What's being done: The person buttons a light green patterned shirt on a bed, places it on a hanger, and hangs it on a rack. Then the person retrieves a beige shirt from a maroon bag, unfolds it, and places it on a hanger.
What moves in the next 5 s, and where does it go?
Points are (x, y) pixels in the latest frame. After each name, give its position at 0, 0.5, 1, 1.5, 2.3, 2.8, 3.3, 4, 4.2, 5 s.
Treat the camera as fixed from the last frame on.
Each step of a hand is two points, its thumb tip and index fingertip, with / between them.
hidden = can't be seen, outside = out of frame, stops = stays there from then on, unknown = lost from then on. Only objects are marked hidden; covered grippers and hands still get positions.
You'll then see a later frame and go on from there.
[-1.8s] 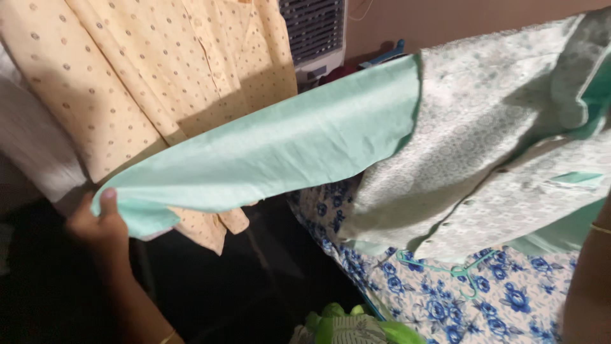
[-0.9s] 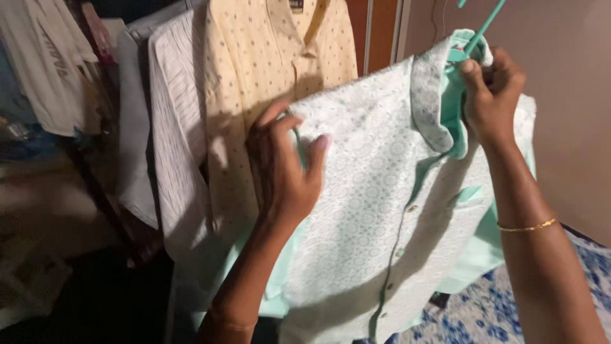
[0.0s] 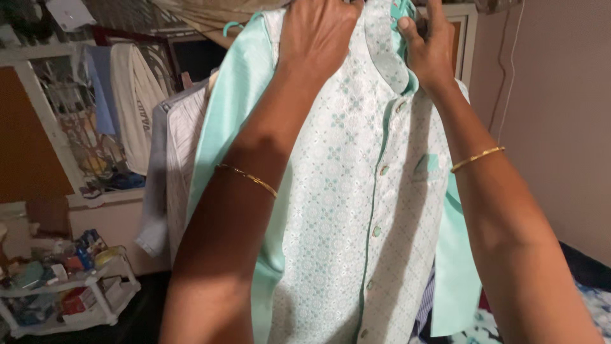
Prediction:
mint green patterned shirt with hanger: (353, 215) (340, 210) (335, 223) (361, 210) (343, 218) (341, 222) (338, 213) (346, 214) (348, 203) (354, 220)
left hand: (331, 19)/outside (302, 32)/(310, 16) (289, 46)/(292, 27) (400, 163)/(417, 135) (274, 240)/(261, 236) (229, 185)/(225, 175) (201, 177)/(206, 178) (257, 215)/(227, 209) (244, 205)/(232, 195) (279, 303)/(274, 295)
right hand: (400, 19)/outside (374, 16)/(385, 25) (381, 41)/(377, 40) (405, 161)/(423, 129) (429, 224)/(425, 224) (463, 176)/(446, 171) (490, 160)/(473, 148) (447, 201)/(443, 207) (456, 197)/(455, 193) (443, 301)/(443, 296)

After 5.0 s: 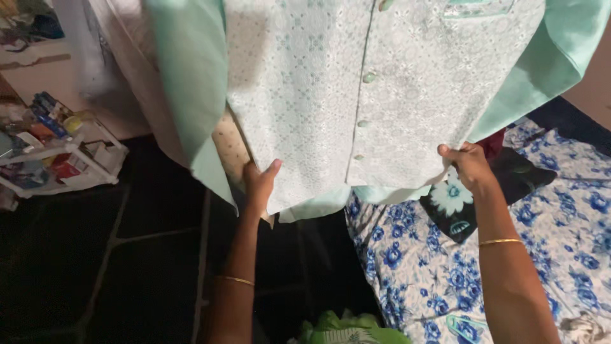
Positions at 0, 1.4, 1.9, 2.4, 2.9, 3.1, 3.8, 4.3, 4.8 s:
mint green patterned shirt with hanger: (358, 67) (370, 80) (365, 73) (360, 63) (360, 68) (351, 66) (367, 55) (359, 50) (363, 48)
left hand: (279, 159)/(273, 153) (267, 221)/(263, 216) (270, 221)/(264, 221) (291, 210)/(283, 191) (266, 188)/(254, 182) (257, 186)/(245, 182) (380, 143)/(382, 128) (508, 63)/(530, 36) (542, 27)/outside
right hand: (442, 149)/(442, 144) (437, 217)/(438, 215) (432, 213)/(432, 211) (434, 176)/(431, 167) (435, 162)/(434, 165) (466, 164)/(465, 161) outside/(605, 10) outside outside

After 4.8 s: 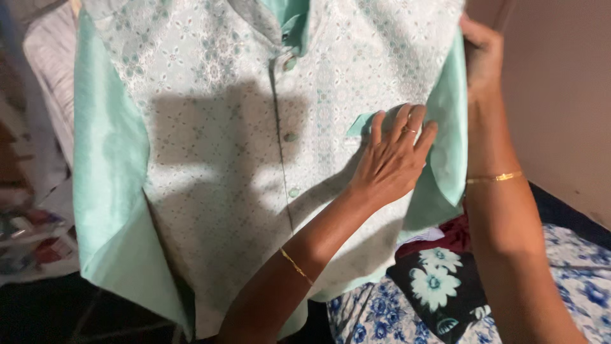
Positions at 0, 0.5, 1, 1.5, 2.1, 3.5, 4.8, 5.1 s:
mint green patterned shirt with hanger: (272, 167) (293, 165) (314, 161) (293, 166) (307, 169) (315, 162) (353, 167) (328, 175)
left hand: (415, 153)/(430, 124) (466, 154)/(511, 122) (451, 145)/(455, 138) (465, 195)/(467, 172) (468, 203)/(453, 177) (395, 176)/(401, 180) (228, 141)/(195, 122) (211, 118)/(233, 109)
right hand: (465, 18)/(439, 14) (511, 10)/(498, 16) outside/(581, 14) (561, 114)/(563, 109) outside outside (573, 217)/(586, 213) (327, 227)/(331, 218)

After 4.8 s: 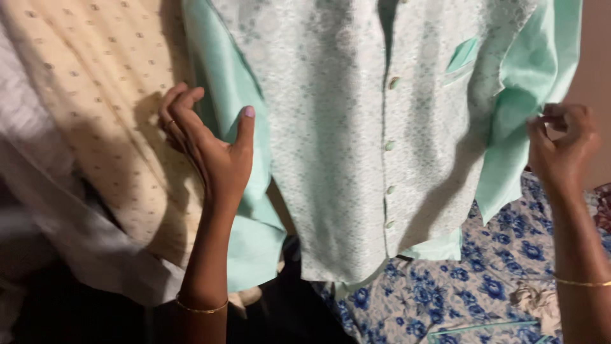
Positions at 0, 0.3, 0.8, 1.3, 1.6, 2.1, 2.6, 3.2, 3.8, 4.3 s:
mint green patterned shirt with hanger: (372, 119) (358, 130) (336, 133) (334, 134) (337, 133) (322, 137) (350, 143) (360, 144) (366, 138) (339, 147)
left hand: (249, 112)/(204, 95) (212, 89)/(221, 78) (206, 34)/(216, 49) (185, 65)/(176, 102) (183, 92)/(182, 91) (220, 202)/(221, 186) (215, 263)/(185, 278) (215, 320)/(214, 322) (230, 340)/outside (207, 338)/outside
right hand: (538, 128)/(547, 122) (368, 181)/(367, 173) (314, 128)/(270, 134) (291, 166)/(296, 149) (269, 217)/(301, 186) (278, 260)/(268, 224) (281, 278)/(282, 261) (246, 318)/(253, 293) outside (375, 309)/(370, 312)

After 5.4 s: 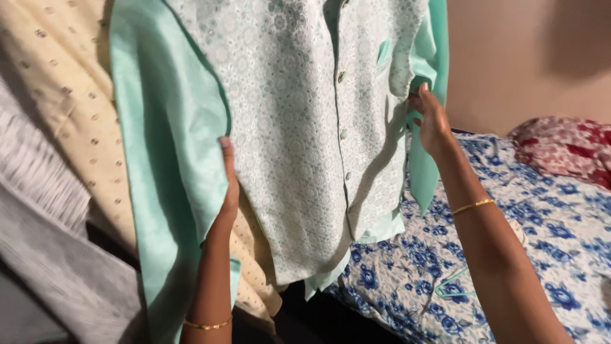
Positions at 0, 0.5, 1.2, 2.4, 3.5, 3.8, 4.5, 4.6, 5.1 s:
mint green patterned shirt with hanger: (310, 119) (304, 124) (298, 126) (271, 131) (270, 145) (279, 139) (252, 154) (253, 157) (268, 157)
left hand: (226, 143)/(206, 133) (180, 145)/(173, 143) (185, 131)/(151, 133) (72, 124)/(55, 131) (0, 221)/outside (135, 249)/(117, 221) (225, 260)/(219, 251) (238, 261)/(223, 251) (253, 272)/(240, 268)
right hand: (426, 87)/(413, 89) (421, 69)/(402, 73) (419, 48)/(427, 58) (353, 6)/outside unknown

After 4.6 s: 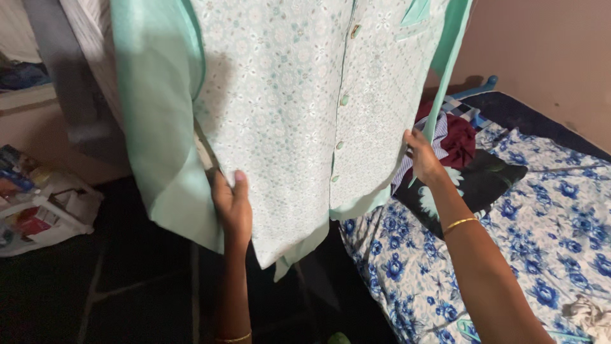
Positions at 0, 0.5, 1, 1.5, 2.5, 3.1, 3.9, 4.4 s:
mint green patterned shirt with hanger: (310, 96) (327, 103) (330, 96) (325, 109) (325, 100) (326, 95) (329, 104) (328, 101)
left hand: (242, 175)/(238, 163) (258, 194)/(252, 186) (274, 223)/(265, 215) (273, 246)/(271, 244) (278, 273)/(269, 274) (302, 283)/(300, 279) (307, 325)/(297, 323) (292, 298)/(291, 281)
right hand: (409, 133)/(404, 130) (425, 151)/(424, 153) (425, 184)/(425, 183) (427, 205)/(433, 202) (438, 218)/(439, 217) (439, 213)/(443, 219) (371, 249)/(348, 249) (303, 292)/(309, 278)

